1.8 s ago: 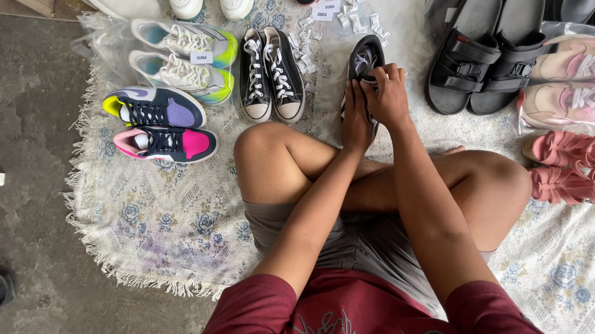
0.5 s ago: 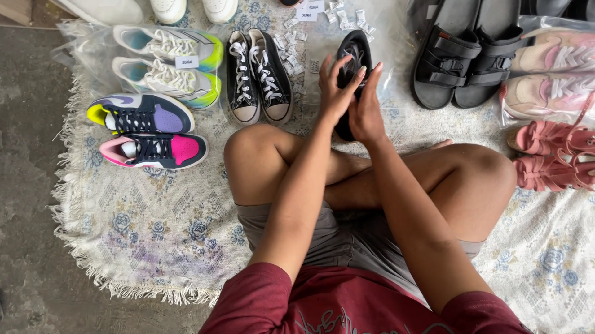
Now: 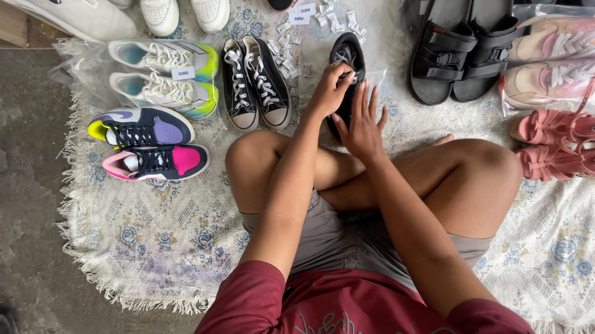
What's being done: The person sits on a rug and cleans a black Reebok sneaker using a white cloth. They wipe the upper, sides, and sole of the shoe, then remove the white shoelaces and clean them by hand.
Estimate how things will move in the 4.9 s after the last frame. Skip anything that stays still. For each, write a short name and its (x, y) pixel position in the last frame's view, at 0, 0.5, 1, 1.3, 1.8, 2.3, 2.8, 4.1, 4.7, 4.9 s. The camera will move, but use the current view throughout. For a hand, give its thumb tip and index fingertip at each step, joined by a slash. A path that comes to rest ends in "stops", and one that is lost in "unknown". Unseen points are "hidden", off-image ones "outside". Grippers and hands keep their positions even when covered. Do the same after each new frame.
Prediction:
left hand: (352, 75)/(353, 75) (360, 84)/(354, 82) (354, 76)/(351, 78) (354, 77)/(350, 78) (358, 77)/(355, 76) (351, 80)/(349, 62) (348, 97)/(354, 67) (384, 132)/(358, 103) (372, 123)/(341, 94) (363, 110)/(326, 83)
right hand: (335, 114)/(361, 85) (336, 126)/(352, 90) (333, 127)/(359, 100) (329, 127)/(360, 100) (336, 124)/(361, 97) (351, 94)/(351, 66) (364, 73)/(366, 77) (362, 74)/(359, 81) (353, 79)/(356, 79) (345, 85)/(349, 75)

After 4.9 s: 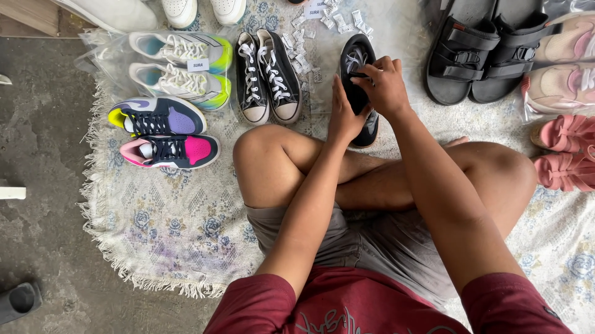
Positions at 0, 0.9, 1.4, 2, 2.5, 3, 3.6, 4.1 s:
black Reebok sneaker: (359, 90) (359, 89) (363, 83) (360, 86) (363, 82) (363, 79) (363, 86) (370, 63)
left hand: (371, 105)/(335, 77) (353, 84)/(347, 60) (371, 76)/(372, 69) (372, 73)/(370, 67) (373, 68)/(370, 63) (379, 105)/(354, 88) (360, 86)/(342, 78) (366, 76)/(351, 56)
right hand: (353, 79)/(358, 69) (371, 82)/(379, 74) (361, 144)/(361, 113) (347, 122)/(357, 95) (347, 141)/(352, 112) (367, 152)/(358, 124) (366, 86)/(387, 68) (374, 65)/(394, 43)

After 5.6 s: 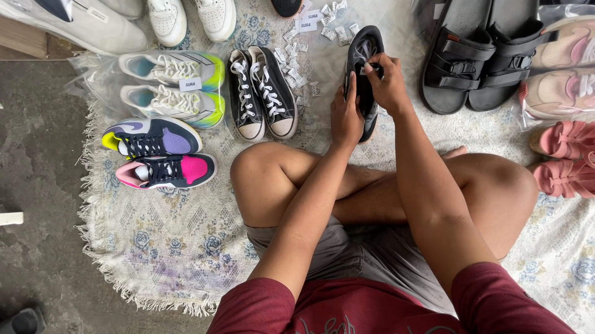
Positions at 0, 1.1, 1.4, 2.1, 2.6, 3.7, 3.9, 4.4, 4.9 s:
white shoelace: (365, 50) (365, 50) (363, 49) (362, 65) (371, 86) (380, 105) (378, 102) (370, 103) (364, 100)
left hand: (356, 101)/(352, 74) (378, 101)/(359, 75) (377, 101)/(363, 76) (366, 93)/(368, 65) (387, 119)/(382, 116) (375, 103)/(381, 115) (365, 99)/(368, 106) (345, 99)/(339, 80) (359, 86)/(355, 83)
right hand: (367, 67)/(367, 64) (364, 40)/(367, 71) (386, 26)/(358, 53) (366, 86)/(358, 56) (388, 113)/(386, 101) (393, 86)/(394, 80) (409, 73)/(411, 70) (393, 99)/(389, 91) (358, 87)/(367, 74)

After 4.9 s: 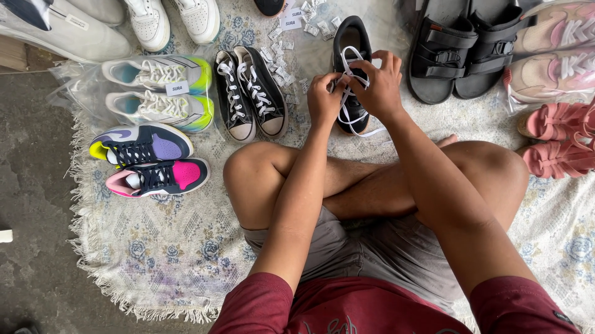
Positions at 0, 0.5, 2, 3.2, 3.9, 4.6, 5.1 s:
white shoelace: (351, 91) (357, 91) (361, 81) (354, 92) (357, 88) (361, 84) (374, 81)
left hand: (345, 78)/(341, 75) (339, 76)/(339, 65) (354, 76)/(363, 79) (347, 65)/(351, 65) (353, 79)/(365, 79) (361, 74)/(369, 70) (304, 64)/(311, 54)
right hand: (344, 78)/(353, 65) (364, 50)/(367, 55) (359, 70)/(348, 88) (350, 82)/(346, 103) (357, 86)/(357, 108) (364, 79)/(359, 90) (389, 62)/(388, 79)

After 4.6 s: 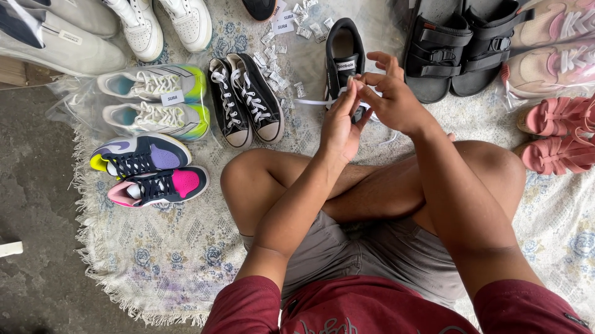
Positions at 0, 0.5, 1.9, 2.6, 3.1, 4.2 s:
white shoelace: (352, 93) (366, 89) (359, 86) (351, 80) (325, 100) (330, 89)
left hand: (353, 83)/(361, 77) (294, 76)/(302, 63) (312, 75)/(327, 68) (304, 77)/(311, 68) (343, 87)/(352, 85) (315, 78)/(321, 98)
right hand: (355, 88)/(351, 98) (379, 71)/(380, 87) (371, 80)/(373, 96) (374, 73)/(378, 90) (350, 93)/(352, 102) (371, 84)/(372, 98)

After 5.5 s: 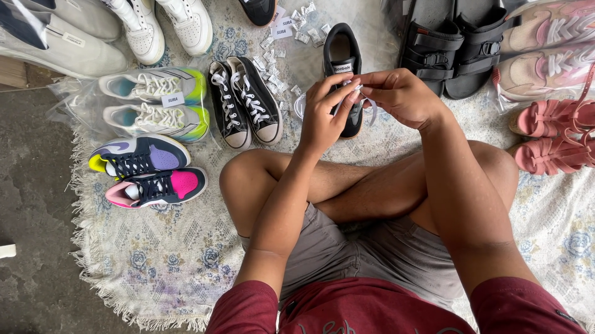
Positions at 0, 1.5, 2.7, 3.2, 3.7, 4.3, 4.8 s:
white shoelace: (350, 90) (345, 96) (340, 77) (354, 80) (350, 104) (344, 100) (344, 100)
left hand: (355, 94)/(361, 80) (344, 86)/(347, 86) (295, 74)/(301, 77) (328, 93)/(318, 99) (346, 91)/(347, 83) (339, 90)/(340, 86) (343, 95)/(344, 97)
right hand: (362, 94)/(349, 82) (356, 83)/(353, 86) (380, 71)/(381, 79) (399, 67)/(394, 75) (347, 83)/(343, 84) (345, 86)/(350, 101) (345, 88)/(350, 103)

